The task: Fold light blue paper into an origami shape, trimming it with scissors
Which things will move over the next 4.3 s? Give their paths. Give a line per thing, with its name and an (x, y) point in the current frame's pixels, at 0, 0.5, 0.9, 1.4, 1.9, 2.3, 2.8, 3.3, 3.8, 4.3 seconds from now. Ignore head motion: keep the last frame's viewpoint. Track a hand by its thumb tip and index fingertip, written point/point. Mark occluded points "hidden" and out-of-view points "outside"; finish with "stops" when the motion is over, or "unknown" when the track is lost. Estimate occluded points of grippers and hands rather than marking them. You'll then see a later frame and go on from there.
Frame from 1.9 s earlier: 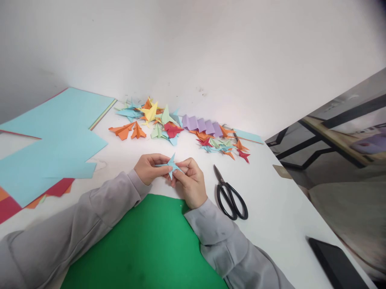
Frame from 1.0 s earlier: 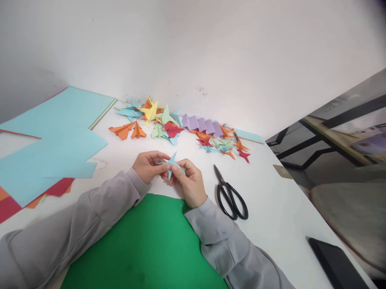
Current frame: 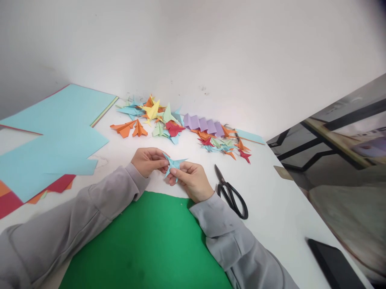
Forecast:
right hand: (171, 170)/(171, 173) (170, 170)/(170, 173) (170, 169)/(171, 173) (175, 166)/(175, 172) (174, 163)/(173, 169) (177, 168)/(180, 160) (176, 167)/(174, 162) (180, 168)/(179, 165) stops

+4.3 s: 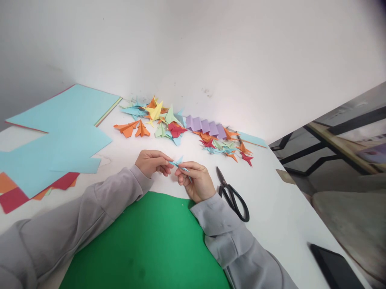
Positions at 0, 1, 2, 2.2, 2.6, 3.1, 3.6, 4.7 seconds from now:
left hand: (170, 163)/(172, 160) (179, 162)/(174, 170) (174, 168)/(171, 174) (174, 168)/(170, 175) (177, 170)/(169, 174) (177, 171)/(170, 174) (176, 166)/(171, 173) (174, 167)/(169, 170)
right hand: (180, 168)/(179, 166) (180, 170)/(180, 168) (181, 172)/(179, 169) (181, 171)/(180, 169) (182, 173)/(181, 171) (182, 175)/(182, 173) (183, 176)/(182, 173) (185, 173)/(183, 172)

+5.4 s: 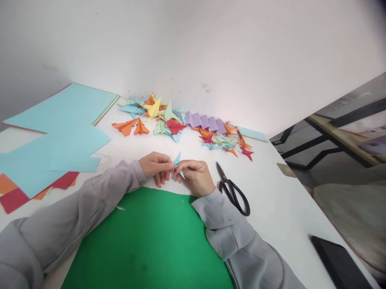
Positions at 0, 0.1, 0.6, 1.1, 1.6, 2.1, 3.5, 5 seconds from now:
right hand: (181, 173)/(177, 172) (179, 173)/(177, 172) (177, 171)/(177, 172) (177, 170)/(174, 165) (180, 164)/(179, 158) (178, 163)/(181, 159) (175, 162)/(178, 154) (174, 165)/(177, 180)

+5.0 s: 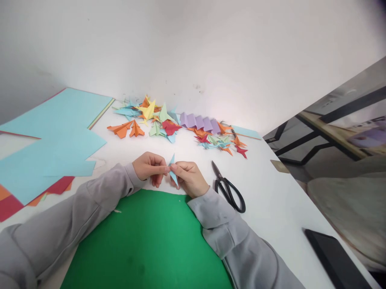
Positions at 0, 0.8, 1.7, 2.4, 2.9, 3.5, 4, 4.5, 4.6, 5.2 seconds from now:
left hand: (174, 169)/(165, 175) (173, 167)/(165, 174) (173, 164)/(164, 167) (172, 166)/(165, 169) (166, 165)/(167, 170) (172, 167)/(165, 173) (173, 172)/(163, 176) (173, 170)/(167, 177) (174, 172)/(168, 177) (173, 176)/(162, 179)
right hand: (169, 165)/(173, 180) (168, 168)/(168, 174) (168, 166)/(170, 173) (169, 166)/(171, 173) (170, 167)/(171, 171) (170, 166)/(170, 173) (171, 164)/(169, 176) (169, 164)/(171, 177) stops

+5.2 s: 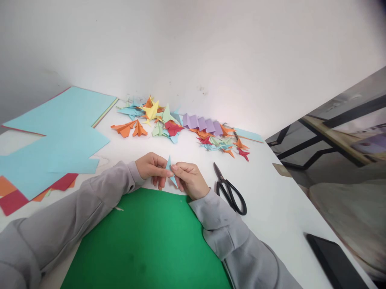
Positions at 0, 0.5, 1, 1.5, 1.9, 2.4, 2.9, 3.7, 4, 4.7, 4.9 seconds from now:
light blue origami figure: (170, 170) (173, 166) (174, 153) (174, 160) (171, 160) (171, 160) (174, 161) (173, 162) stops
left hand: (176, 176)/(164, 178) (178, 170)/(157, 170) (177, 158)/(162, 163) (177, 164)/(169, 159) (173, 161)/(167, 158) (177, 163)/(173, 165) (178, 165)/(177, 159) (177, 166)/(172, 165) (176, 165)/(175, 164) stops
right hand: (171, 165)/(175, 180) (173, 163)/(181, 176) (177, 160)/(175, 166) (166, 174)/(167, 174) (176, 160)/(179, 156) (173, 162)/(176, 162) (172, 165)/(174, 165) (172, 165)/(175, 163) (172, 165)/(176, 164) stops

